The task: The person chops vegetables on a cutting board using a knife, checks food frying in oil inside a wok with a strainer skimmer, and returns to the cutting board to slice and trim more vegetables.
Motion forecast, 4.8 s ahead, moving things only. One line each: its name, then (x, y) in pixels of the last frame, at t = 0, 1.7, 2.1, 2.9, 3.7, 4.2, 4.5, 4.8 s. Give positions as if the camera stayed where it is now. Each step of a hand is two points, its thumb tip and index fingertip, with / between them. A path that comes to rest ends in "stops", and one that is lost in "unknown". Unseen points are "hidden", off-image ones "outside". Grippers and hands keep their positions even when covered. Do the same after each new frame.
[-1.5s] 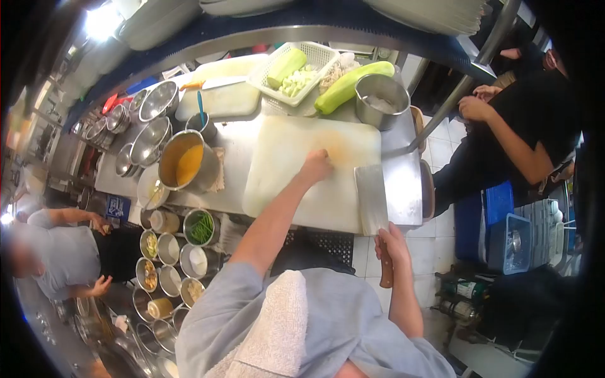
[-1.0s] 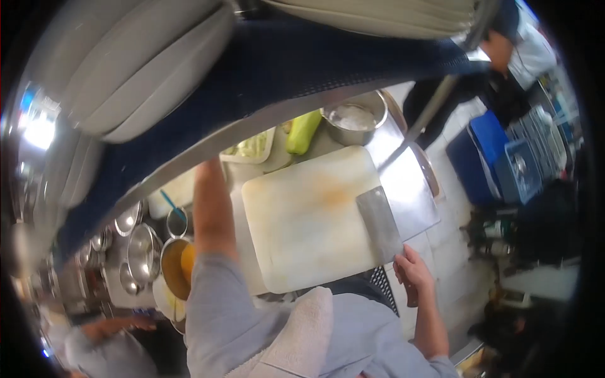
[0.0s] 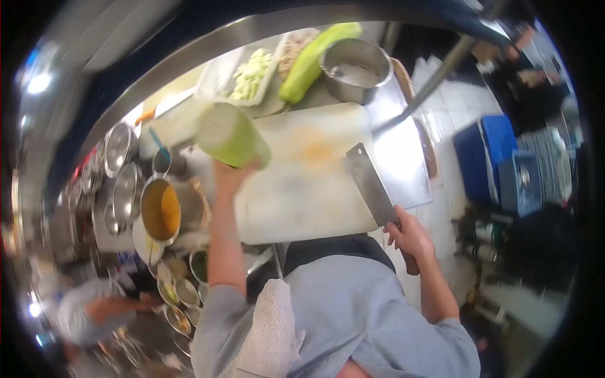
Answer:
steel cleaver with wooden handle: (372, 189) (352, 158) (351, 168) (350, 164) hidden hidden (328, 153) (317, 137)
peeled green gourd section: (232, 137) (286, 175) (276, 178) (285, 197) stops
left hand: (256, 160)/(240, 141) (307, 170)/(316, 150) (317, 189)/(308, 171) (219, 70)/(228, 60) (284, 375)/(297, 364) unknown
right hand: (388, 223)/(392, 221) (373, 178)/(368, 168) (376, 183)/(367, 174) (376, 187)/(374, 178) (347, 142)/(341, 134) unknown

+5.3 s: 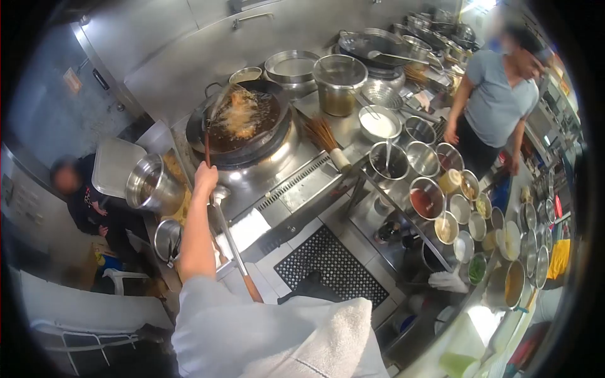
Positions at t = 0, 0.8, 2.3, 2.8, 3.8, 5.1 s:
wooden-handled mesh skimmer: (220, 102) (215, 114) (223, 118) (227, 117) (197, 109) (196, 104)
large metal-handled mesh strainer: (340, 71) (340, 71) (231, 99) (238, 91) (265, 75) (271, 65)
left hand: (213, 168)/(211, 167) (208, 175)/(210, 174) (224, 170)/(230, 170) (244, 170)/(243, 172) (215, 169)/(212, 171) (214, 165)/(213, 165)
right hand: (411, 367)/(419, 365) (386, 234)/(386, 227) (309, 112)/(290, 99) (326, 114)/(305, 100) (311, 114)/(306, 102) (319, 107)/(316, 94)

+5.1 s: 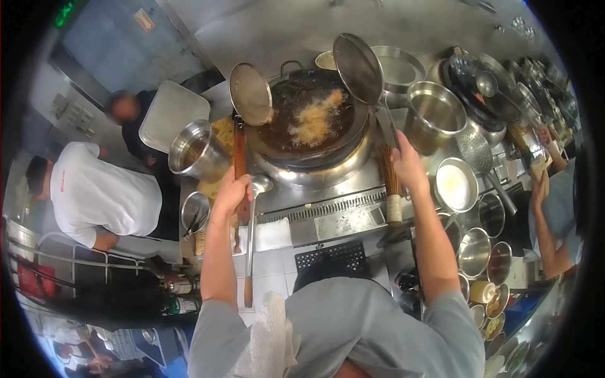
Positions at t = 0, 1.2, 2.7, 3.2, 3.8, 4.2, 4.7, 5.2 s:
wooden-handled mesh skimmer: (251, 94) (287, 107) (296, 97) (310, 114) (310, 115) (310, 115) (310, 115) hidden
large metal-handled mesh strainer: (358, 68) (349, 92) (378, 74) (423, 91) (436, 101) stops
left hand: (249, 176)/(248, 174) (263, 177)/(268, 174) (265, 179)/(262, 170) (266, 187)/(259, 168) (357, 255)/(365, 248) (388, 260)/(382, 262) (383, 251)/(387, 237) (374, 255)/(386, 237)
right hand: (394, 152)/(398, 132) (367, 183)/(371, 165) (394, 162)/(399, 147) (450, 162)/(445, 154) (394, 283)/(384, 286) (384, 350)/(379, 350) (403, 352)/(399, 352) (358, 377)/(359, 377)

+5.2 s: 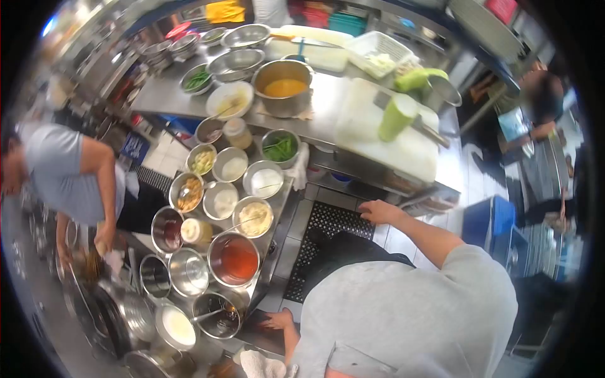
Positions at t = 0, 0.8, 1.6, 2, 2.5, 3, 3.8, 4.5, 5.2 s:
steel cleaver with wooden handle: (412, 120) (405, 112) (422, 126) (421, 124) (421, 125) (422, 131) (438, 116) (411, 98) (404, 84)
left hand: (283, 308)/(263, 316) (292, 272)/(281, 275) (303, 238)/(292, 235) (306, 232)/(296, 228) (310, 225)/(301, 220) (282, 260)/(275, 261) (399, 117)/(393, 107) (389, 110)/(382, 104) (395, 99)/(387, 93)
right hand: (364, 214)/(362, 209) (428, 137)/(423, 124) (432, 158)/(432, 140) (432, 158)/(428, 141) (428, 158)/(425, 144) (430, 157)/(427, 144) (447, 143)/(450, 147) (430, 134)/(430, 127) (421, 129)/(423, 125)

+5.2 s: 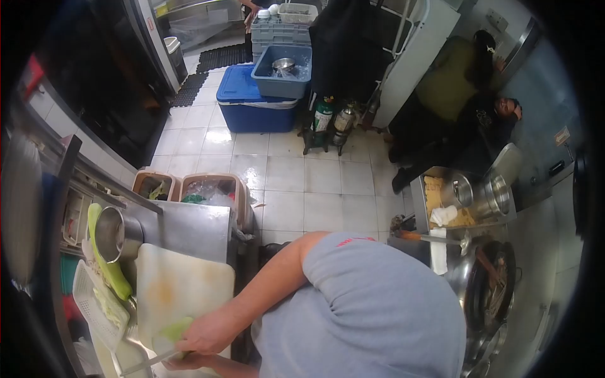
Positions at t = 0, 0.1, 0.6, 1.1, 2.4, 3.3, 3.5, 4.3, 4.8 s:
steel cleaver with wooden handle: (151, 362) (151, 363) (152, 356) (153, 349) (168, 342) (171, 334) (175, 332) (183, 325) (173, 309)
peeled green gourd section: (173, 336) (172, 336) (172, 339) (169, 339) (172, 338) (174, 336) (173, 335) (168, 334) (186, 343)
left hand: (165, 352)/(157, 348) (166, 351)/(158, 348) (175, 349)/(163, 355) (176, 340)/(162, 354) (180, 337)/(169, 355) (176, 333)/(159, 331) (175, 334)/(157, 331) (172, 333)/(155, 329) (181, 361)/(164, 359)
right hand: (199, 352)/(190, 346) (199, 355)/(188, 349) (204, 346)/(179, 345) (194, 344)/(177, 342) (208, 339)/(194, 336) (208, 326)/(195, 326) (209, 323)/(197, 322) (214, 315)/(206, 314) (187, 290)/(187, 289)

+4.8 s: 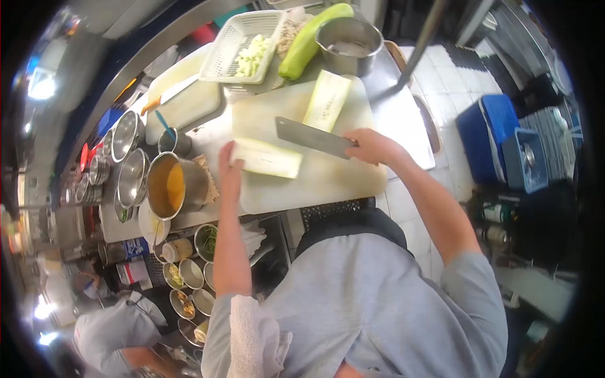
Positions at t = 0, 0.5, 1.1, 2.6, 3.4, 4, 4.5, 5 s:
steel cleaver with wooden handle: (317, 139) (288, 142) (287, 162) (285, 154) (272, 162) (292, 165) (286, 163) (344, 122)
peeled green gourd section: (268, 159) (291, 158) (290, 158) (285, 162) (286, 159) (293, 159) (290, 159) (296, 157)
left hand: (242, 160)/(233, 141) (275, 177)/(281, 163) (277, 178)/(280, 163) (274, 183)/(276, 172) (277, 182)/(279, 170) (286, 183)/(289, 172) (286, 182)/(287, 174) (287, 175)/(294, 145)
right hand: (351, 152)/(348, 150) (334, 172)/(331, 164) (336, 189)/(325, 177) (328, 175)/(328, 168) (319, 181)/(312, 174) (340, 183)/(339, 178) (333, 181)/(329, 175) (380, 156)/(387, 154)

